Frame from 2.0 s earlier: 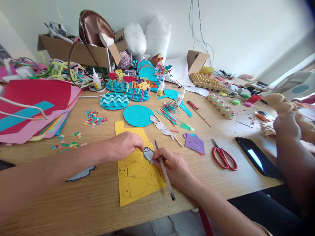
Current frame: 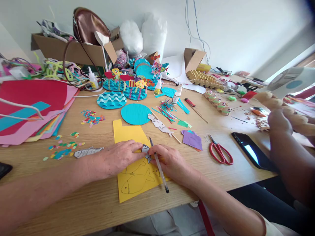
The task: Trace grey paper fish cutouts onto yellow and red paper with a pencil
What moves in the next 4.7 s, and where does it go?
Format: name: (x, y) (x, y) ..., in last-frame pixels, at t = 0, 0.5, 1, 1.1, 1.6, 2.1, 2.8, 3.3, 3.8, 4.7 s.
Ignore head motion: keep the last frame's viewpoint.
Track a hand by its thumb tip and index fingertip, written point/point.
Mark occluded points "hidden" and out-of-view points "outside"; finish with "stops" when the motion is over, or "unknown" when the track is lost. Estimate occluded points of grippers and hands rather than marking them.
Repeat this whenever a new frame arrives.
left hand: (136, 157)/(147, 155) (131, 153)/(141, 160) (136, 158)/(143, 159) (136, 160)/(143, 159) (137, 157)/(146, 156) (131, 154)/(146, 153) (134, 156)/(142, 159) (134, 154)/(144, 159) stops
right hand: (154, 158)/(149, 157) (153, 159)/(149, 158) (153, 157)/(149, 159) (154, 157)/(149, 159) (154, 157)/(150, 159) (155, 158)/(150, 158) (155, 159)/(153, 151) (155, 160)/(152, 152) (155, 160)/(152, 153) (156, 158)/(154, 151)

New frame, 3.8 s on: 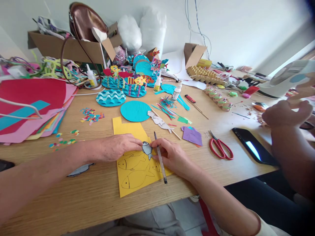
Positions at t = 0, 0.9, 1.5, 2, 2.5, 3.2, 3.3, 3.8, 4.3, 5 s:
clear pen with black end: (160, 157) (163, 157) (159, 159) (170, 159) (175, 157) (171, 155) (168, 157) (165, 159) stops
left hand: (134, 147)/(146, 156) (138, 151)/(145, 157) (135, 151)/(146, 156) (144, 146)/(146, 152) (142, 144)/(146, 152) (137, 150)/(148, 156) (139, 151)/(149, 156) (139, 152)/(147, 156) (138, 151)/(148, 155) (147, 147)/(144, 152)
right hand: (155, 156)/(152, 149) (156, 154)/(154, 147) (154, 154)/(150, 152) (157, 150)/(157, 151) (157, 153)/(152, 157) (158, 154)/(154, 147) (156, 155)/(152, 148) (154, 158)/(151, 149) stops

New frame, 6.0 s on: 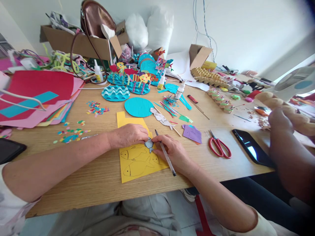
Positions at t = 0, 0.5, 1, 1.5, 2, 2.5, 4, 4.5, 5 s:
clear pen with black end: (165, 153) (165, 153) (165, 153) (167, 152) (174, 141) (169, 139) (166, 139) stops

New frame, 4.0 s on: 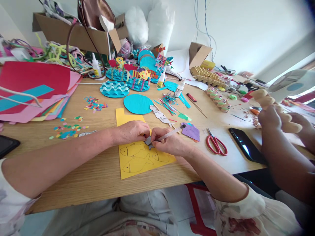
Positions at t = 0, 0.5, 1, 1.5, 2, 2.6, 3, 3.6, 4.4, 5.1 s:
left hand: (145, 138)/(147, 141) (146, 138)/(147, 141) (146, 138)/(147, 141) (147, 138)/(145, 142) (144, 134)/(145, 142) (142, 132)/(145, 142) (141, 132)/(144, 141) (145, 130)/(144, 136) stops
right hand: (156, 144)/(153, 144) (154, 143)/(152, 144) (153, 143)/(150, 143) (152, 143)/(150, 144) (150, 142)/(148, 142) (149, 140)/(148, 140) (149, 139)/(148, 139) (149, 137)/(149, 138) stops

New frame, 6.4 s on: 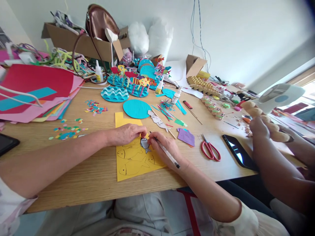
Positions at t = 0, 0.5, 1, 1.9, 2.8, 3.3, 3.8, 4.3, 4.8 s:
clear pen with black end: (165, 150) (163, 149) (170, 131) (161, 134) (160, 133) stops
left hand: (140, 133)/(143, 138) (140, 148)/(145, 150) (138, 153)/(143, 150) stops
right hand: (152, 140)/(148, 141) (151, 139)/(147, 140) (153, 132)/(150, 131) (148, 137)/(147, 136) stops

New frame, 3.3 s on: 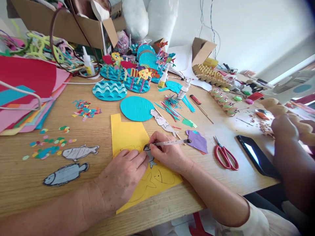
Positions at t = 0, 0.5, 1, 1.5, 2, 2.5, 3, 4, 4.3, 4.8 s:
clear pen with black end: (169, 143) (169, 142) (170, 140) (169, 141) (169, 141) (168, 142) (169, 141) (173, 145) (174, 147) (169, 142)
right hand: (152, 146)/(151, 146) (153, 146)/(152, 147) (153, 145)/(153, 145) (153, 146)/(152, 147) (154, 145)/(153, 146) (154, 146)/(153, 146) (154, 146)/(154, 147) (158, 149)/(158, 151) (160, 151)/(159, 153) (154, 145)/(154, 147)

